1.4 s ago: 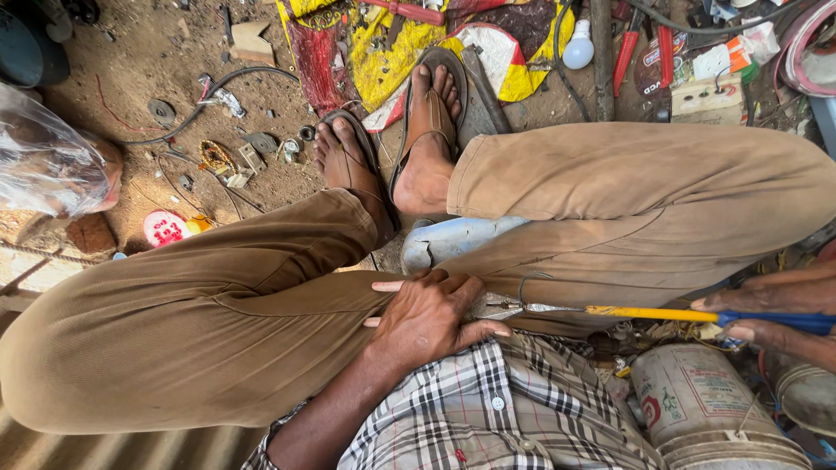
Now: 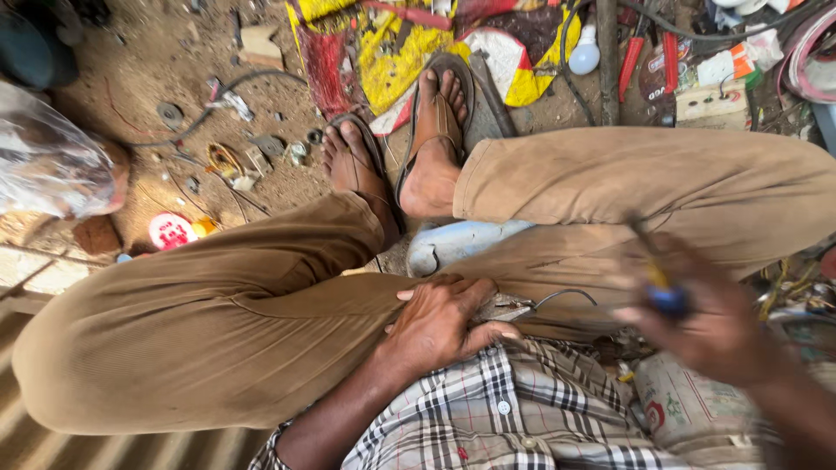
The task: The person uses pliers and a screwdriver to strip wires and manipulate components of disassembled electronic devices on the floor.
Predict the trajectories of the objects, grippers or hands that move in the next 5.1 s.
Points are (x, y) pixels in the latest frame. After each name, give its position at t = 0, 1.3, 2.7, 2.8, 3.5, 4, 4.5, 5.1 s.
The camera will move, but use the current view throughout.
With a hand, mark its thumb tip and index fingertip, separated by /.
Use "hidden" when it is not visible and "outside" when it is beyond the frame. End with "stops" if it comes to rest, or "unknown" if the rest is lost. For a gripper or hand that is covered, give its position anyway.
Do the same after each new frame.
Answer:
yellow and blue screwdriver: (657, 272) (538, 239) (511, 223) (521, 221) (505, 223) (506, 235) (502, 247) (553, 215)
pink-handled pliers: (494, 309) (452, 249) (452, 259) (451, 260) (447, 256) (446, 257) (452, 261) (436, 256)
short black wire with metal terminal: (566, 291) (478, 224) (478, 233) (477, 233) (473, 229) (469, 229) (467, 231) (445, 233)
left hand: (517, 335)/(488, 298) (480, 263)/(483, 230) (477, 275)/(488, 238) (475, 276)/(488, 239) (476, 266)/(479, 248) (478, 269)/(469, 252) (479, 267)/(473, 248) (458, 272)/(444, 275)
right hand: (631, 318)/(638, 262) (495, 228)/(507, 214) (497, 235)/(497, 218) (498, 237)/(499, 217) (486, 232)/(494, 214) (487, 241)/(497, 219) (483, 248)/(490, 222) (557, 263)/(562, 215)

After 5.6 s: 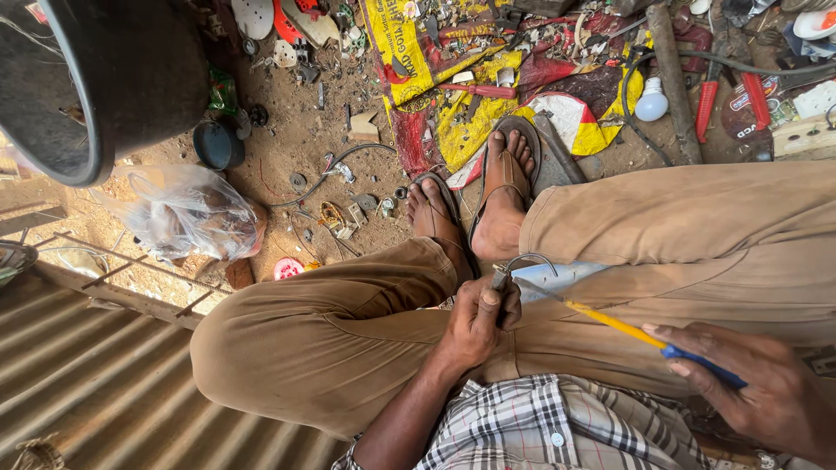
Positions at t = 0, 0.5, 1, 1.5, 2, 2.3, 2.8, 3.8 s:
yellow and blue screwdriver: (632, 332) (632, 328) (634, 330) (643, 331) (647, 334) (619, 340) (660, 144) (562, 102)
pink-handled pliers: (499, 286) (501, 287) (504, 290) (506, 293) (507, 300) (568, 382) (554, 310) (446, 254)
short black wire with metal terminal: (534, 256) (539, 256) (543, 259) (544, 264) (544, 270) hidden hidden hidden
left hand: (492, 293)/(504, 311) (496, 294)/(506, 313) (499, 296)/(506, 314) (501, 298)/(512, 313) (504, 306)/(515, 311) (573, 364)/(557, 350) (579, 325)/(557, 309) (450, 253)/(455, 229)
right hand: (676, 372)/(663, 332) (681, 368)/(663, 328) (685, 369)/(664, 327) (699, 367)/(673, 326) (715, 377)/(676, 330) (693, 378)/(651, 346) (683, 177)/(677, 148) (479, 278)/(471, 268)

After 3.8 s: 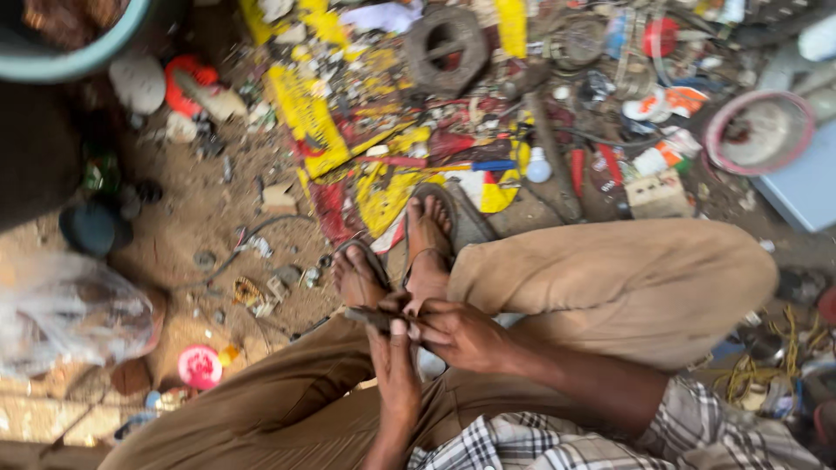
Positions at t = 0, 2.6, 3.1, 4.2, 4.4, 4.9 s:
pink-handled pliers: (385, 321) (454, 239) (454, 286) (464, 282) (465, 281) (466, 273)
short black wire with metal terminal: hidden hidden (399, 288) (409, 285) (411, 285) (416, 280)
left hand: (390, 321)/(390, 294) (330, 216)/(332, 207) (393, 278)/(393, 265) (405, 274)/(405, 264) (407, 273)/(407, 263) (415, 272)/(412, 264)
right hand: (421, 341)/(412, 331) (448, 267)/(440, 248) (464, 319)/(457, 308) (477, 310)/(468, 290) (476, 308)/(468, 289) (487, 292)/(474, 278)

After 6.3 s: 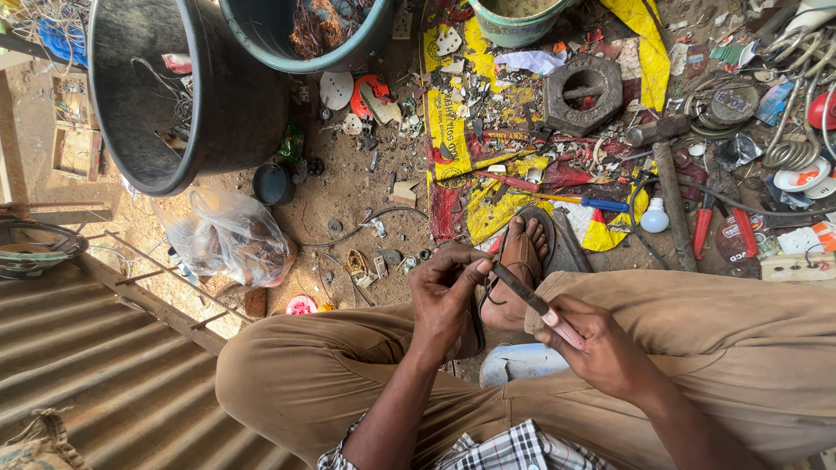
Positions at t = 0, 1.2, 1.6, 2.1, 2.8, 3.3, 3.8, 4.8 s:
pink-handled pliers: (538, 305) (545, 295) (555, 291) (565, 309) (539, 309) (539, 297) (546, 291) (556, 288)
short black wire with metal terminal: (487, 285) (493, 277) (497, 272) (509, 271) (487, 276) (486, 275) (494, 267) (503, 266)
left hand: (486, 266)/(488, 261) (488, 258)/(489, 263) (495, 257)/(498, 266) (503, 267)/(504, 268) (484, 265)/(486, 268) (485, 262)/(481, 271) (493, 262)/(492, 261) (501, 255)/(503, 251)
right hand: (542, 338)/(543, 329) (559, 318)/(550, 307) (575, 314)/(570, 307) (568, 344)/(578, 337) (544, 343)/(546, 332) (552, 326)/(549, 315) (565, 320)/(554, 307) (573, 316)/(564, 296)

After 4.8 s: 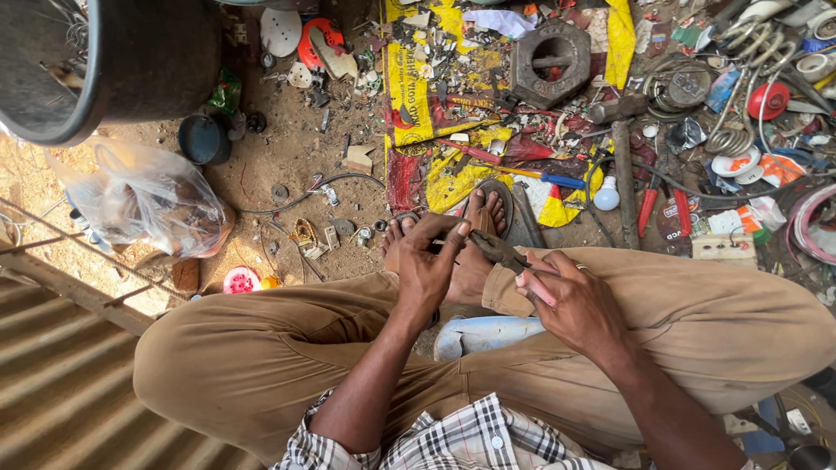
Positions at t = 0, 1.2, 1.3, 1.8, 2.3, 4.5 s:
pink-handled pliers: (513, 262) (545, 237) (549, 228) (496, 197) (511, 181) (506, 192)
left hand: (463, 229)/(464, 225) (506, 192)/(508, 202) (504, 188)/(510, 191) (441, 169)/(447, 179) (488, 171)/(490, 178) (459, 260)/(467, 247)
right hand: (528, 290)/(521, 271) (558, 264)/(557, 242) (564, 255)/(561, 235) (511, 207)/(516, 193) (523, 194)/(521, 169) unknown

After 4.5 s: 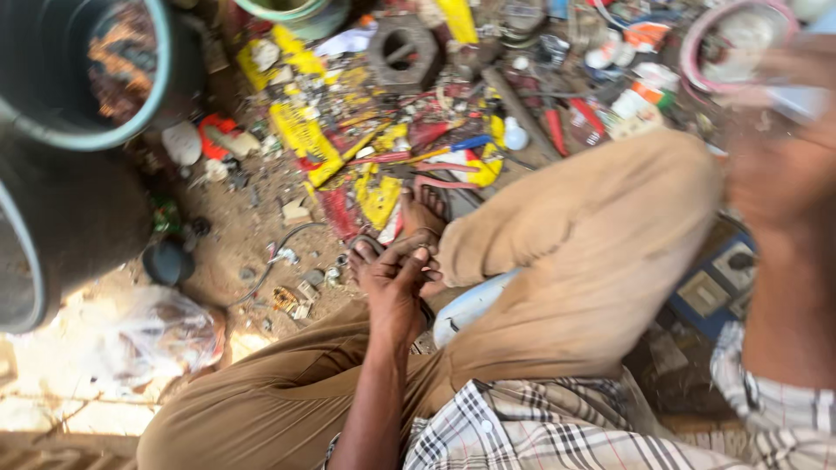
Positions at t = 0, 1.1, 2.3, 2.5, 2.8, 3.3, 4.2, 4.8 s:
pink-handled pliers: (431, 174) (437, 168) (447, 209) (448, 211) (449, 211) (448, 209) (450, 212) (436, 230)
short black wire with metal terminal: hidden hidden (403, 227) (403, 227) (400, 226) (401, 227) (398, 229) (388, 243)
left hand: (422, 253)/(426, 237) (418, 231)/(423, 232) (391, 224)/(395, 224) (391, 223)/(395, 223) (389, 224)/(392, 228) (388, 224)/(393, 229) (406, 228)/(393, 227) (393, 241)/(387, 256)

